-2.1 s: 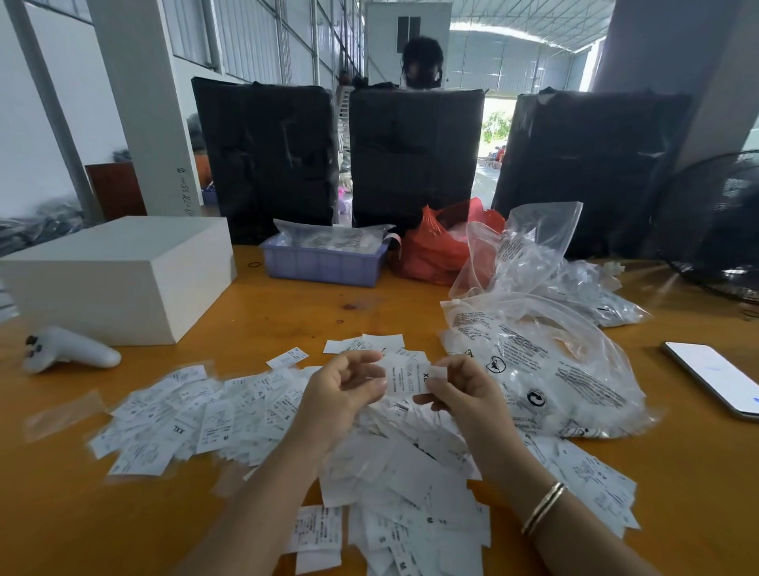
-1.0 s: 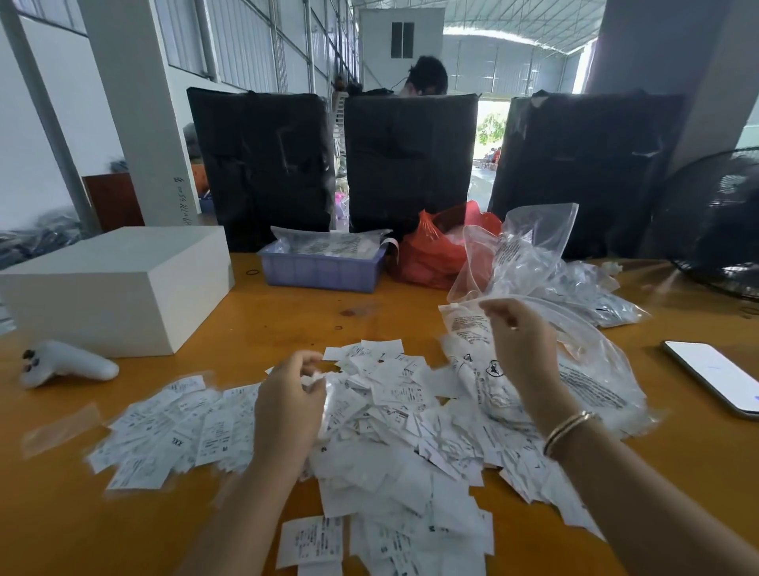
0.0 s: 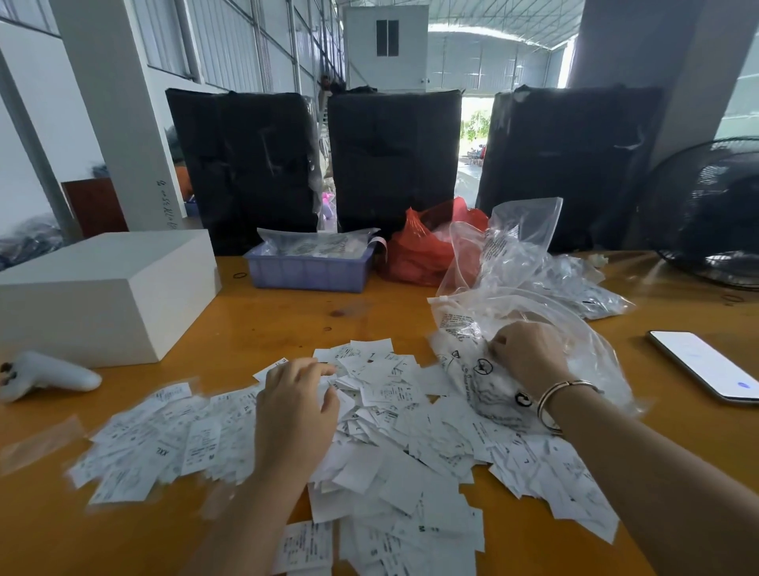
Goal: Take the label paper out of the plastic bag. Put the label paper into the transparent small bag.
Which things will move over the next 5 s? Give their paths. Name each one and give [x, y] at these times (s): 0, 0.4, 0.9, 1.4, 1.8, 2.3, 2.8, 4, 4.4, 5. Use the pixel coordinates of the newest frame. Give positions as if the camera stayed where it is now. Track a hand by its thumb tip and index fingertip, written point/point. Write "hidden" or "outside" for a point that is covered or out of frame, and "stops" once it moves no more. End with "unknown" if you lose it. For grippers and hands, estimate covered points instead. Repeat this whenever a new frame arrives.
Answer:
small transparent bag: hidden hidden [483, 303] [369, 385] [378, 387] [339, 385] [343, 373] [363, 385] [365, 391] [358, 384]
white printed label: hidden hidden hidden hidden hidden hidden [422, 367] [394, 390] [390, 399] [405, 380]
left hand: [331, 387]/[330, 370] [332, 388]/[333, 372] [337, 388]/[337, 373] [367, 368]/[375, 387] [367, 379]/[365, 382] [343, 372]/[339, 365] [352, 377]/[344, 356] [373, 395]/[374, 372] [376, 387]/[382, 385] [360, 374]/[366, 375]
right hand: [506, 341]/[508, 360] [501, 332]/[496, 335] [492, 294]/[480, 289] [374, 403]/[373, 368] [395, 377]/[389, 385] [398, 396]/[388, 374] [426, 373]/[415, 373] [399, 392]/[388, 375] [389, 403]/[376, 372] [409, 383]/[402, 359]

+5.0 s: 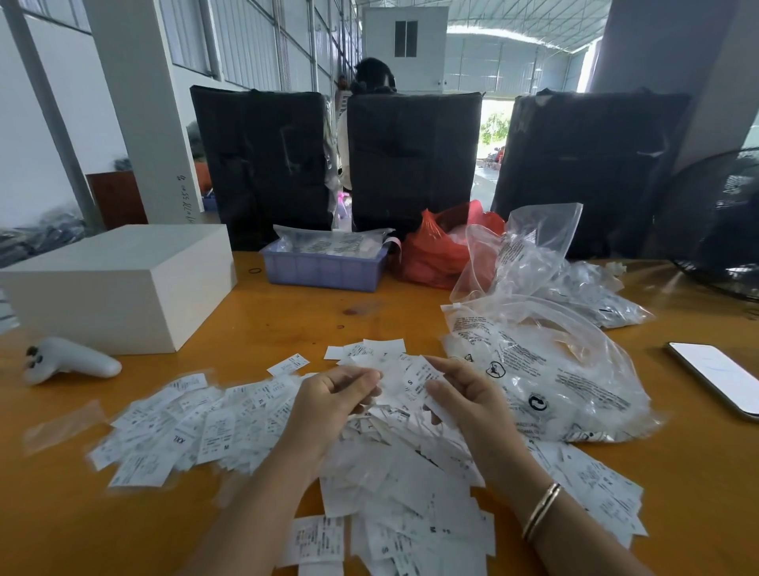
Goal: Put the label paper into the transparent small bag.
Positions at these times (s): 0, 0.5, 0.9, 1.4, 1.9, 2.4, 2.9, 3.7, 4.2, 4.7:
small transparent bag: [372, 382] [374, 382] [374, 385] [374, 386] [371, 383] [375, 383] [375, 383] [380, 388] stops
white printed label: [420, 380] [430, 373] [425, 380] [417, 387] [433, 373] [419, 380] [410, 385] [398, 402] [391, 393] [377, 392]
left hand: [375, 372]/[380, 374] [376, 372]/[388, 380] [377, 373]/[391, 384] [382, 376]/[394, 389] [379, 375]/[383, 381] [380, 375]/[386, 378] [383, 377]/[385, 376] [392, 385]/[393, 382] [399, 387]/[394, 377] [403, 388]/[403, 377]
right hand: [424, 383]/[418, 360] [437, 374]/[428, 355] [429, 378]/[422, 360] [421, 386]/[412, 366] [440, 373]/[435, 347] [423, 380]/[418, 358] [416, 388]/[409, 365] [403, 400]/[396, 388] [409, 396]/[414, 366] [408, 395]/[405, 386]

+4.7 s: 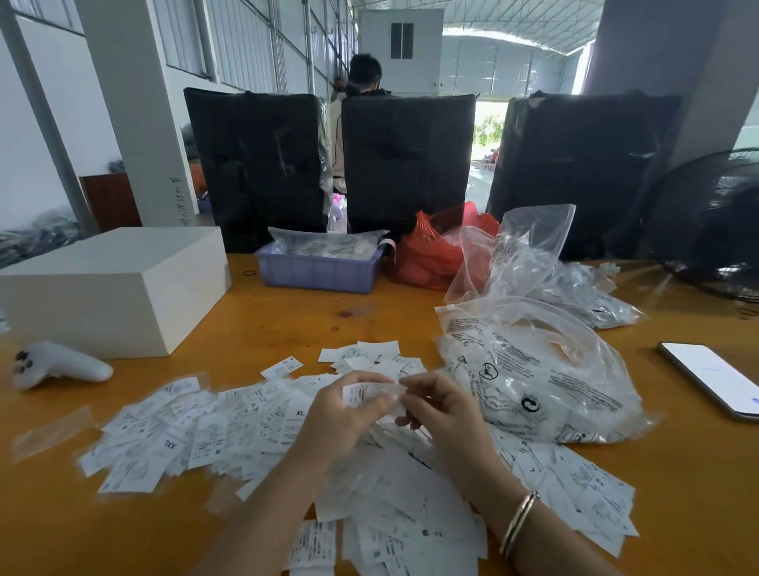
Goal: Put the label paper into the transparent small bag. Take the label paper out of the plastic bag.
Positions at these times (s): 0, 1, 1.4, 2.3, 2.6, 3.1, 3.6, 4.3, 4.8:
small transparent bag: hidden hidden hidden [401, 408] [391, 390] [383, 378] [336, 359] [342, 378] [341, 380]
left hand: [396, 390]/[395, 379] [291, 394]/[266, 350] [321, 391]/[316, 362] [392, 395]/[399, 399] [388, 389]/[385, 400] [386, 392]/[386, 395] [334, 367]/[351, 361] [360, 370]/[365, 378] [359, 374]/[366, 383]
right hand: [401, 398]/[397, 388] [528, 326]/[512, 325] [508, 339]/[515, 350] [409, 385]/[400, 420] [398, 392]/[397, 383] [410, 375]/[402, 378] [402, 396]/[395, 393] [425, 392]/[412, 387] [364, 471]/[351, 443]

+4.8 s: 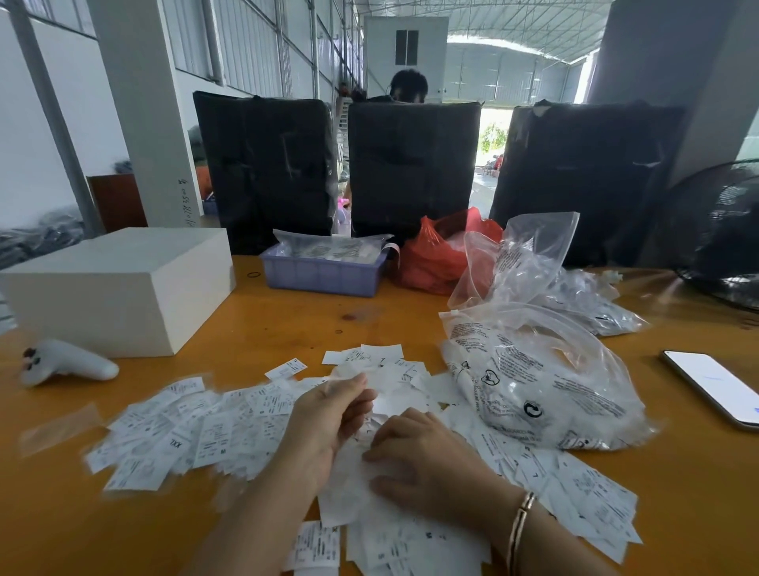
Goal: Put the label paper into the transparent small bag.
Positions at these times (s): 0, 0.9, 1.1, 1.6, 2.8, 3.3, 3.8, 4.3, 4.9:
small transparent bag: [346, 382] [360, 380] [360, 380] [370, 391] [390, 409] [385, 404] [385, 403] hidden hidden
white printed label: hidden [441, 386] [429, 405] [411, 420] [402, 417] [395, 401] [383, 403] hidden hidden
left hand: [364, 377]/[371, 386] [378, 385]/[384, 387] [378, 382]/[384, 385] [389, 390]/[381, 395] [405, 401]/[407, 398] [401, 403]/[393, 390] [415, 394]/[401, 412] [294, 388]/[276, 366] [400, 428]/[411, 424]
right hand: [368, 473]/[355, 445] [422, 395]/[426, 395] [422, 391]/[412, 402] [404, 402]/[424, 430] [394, 416]/[414, 444] [416, 402]/[419, 375] [408, 406]/[406, 408] [445, 382]/[440, 380] [520, 352]/[507, 360]

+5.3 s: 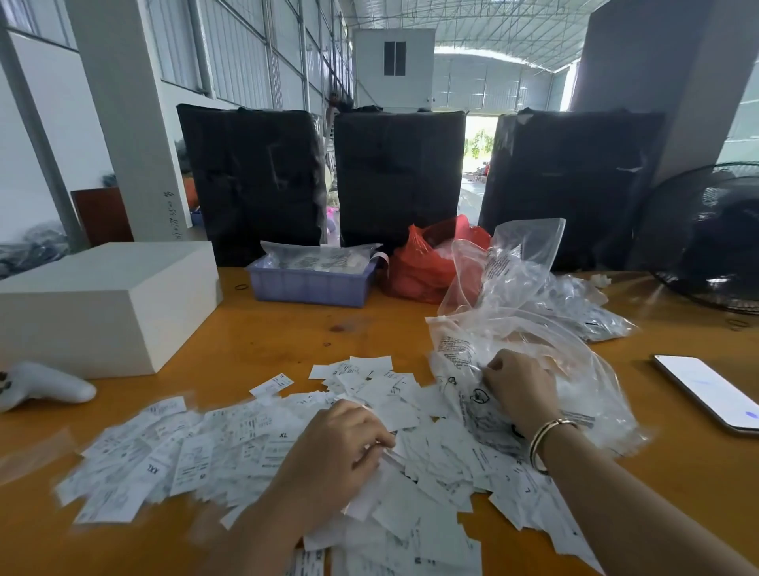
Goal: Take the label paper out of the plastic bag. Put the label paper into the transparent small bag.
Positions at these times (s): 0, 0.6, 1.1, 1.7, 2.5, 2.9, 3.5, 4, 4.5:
small transparent bag: hidden [459, 350] [390, 423] [364, 410] [338, 407] [337, 398] [363, 403] [365, 411] [368, 401]
left hand: [387, 442]/[398, 437] [383, 427]/[400, 423] [380, 416]/[383, 426] [347, 403]/[350, 397] [332, 391]/[332, 385] [338, 387]/[333, 394] [373, 412]/[378, 396] [379, 409]/[381, 413] [373, 406]/[376, 393]
right hand: [486, 364]/[490, 377] [471, 335]/[463, 339] [395, 407]/[393, 414] [439, 410]/[418, 402] [383, 404]/[375, 392] [393, 390]/[382, 409] [402, 391]/[400, 399] [403, 391]/[397, 392] [398, 394]/[392, 392]

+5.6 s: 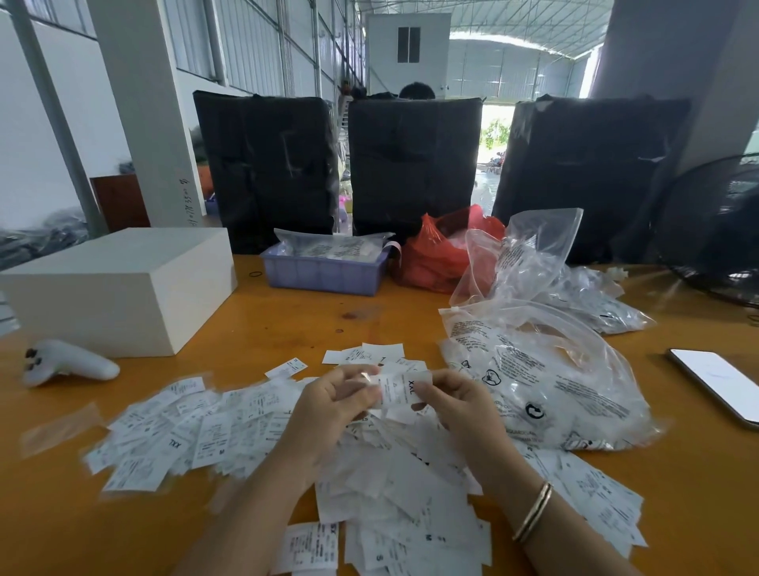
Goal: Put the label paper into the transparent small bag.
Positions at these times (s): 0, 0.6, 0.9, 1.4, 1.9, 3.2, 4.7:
small transparent bag: [371, 382] [356, 379] [354, 379] [366, 382] [372, 387] [363, 379] [377, 387]
white printed label: [402, 388] [400, 389] [402, 390] [405, 383] [400, 391] [416, 395] [418, 377]
left hand: [378, 386]/[380, 374] [366, 369]/[375, 373] [361, 361]/[372, 379] [381, 381]/[383, 381] [382, 378]/[387, 378] [368, 366]/[381, 374] [386, 393]/[391, 388]
right hand: [413, 383]/[410, 389] [417, 384]/[413, 388] [418, 384]/[414, 388] [420, 380]/[415, 382] [409, 386]/[406, 391] [434, 374]/[423, 371] [412, 384]/[416, 377]

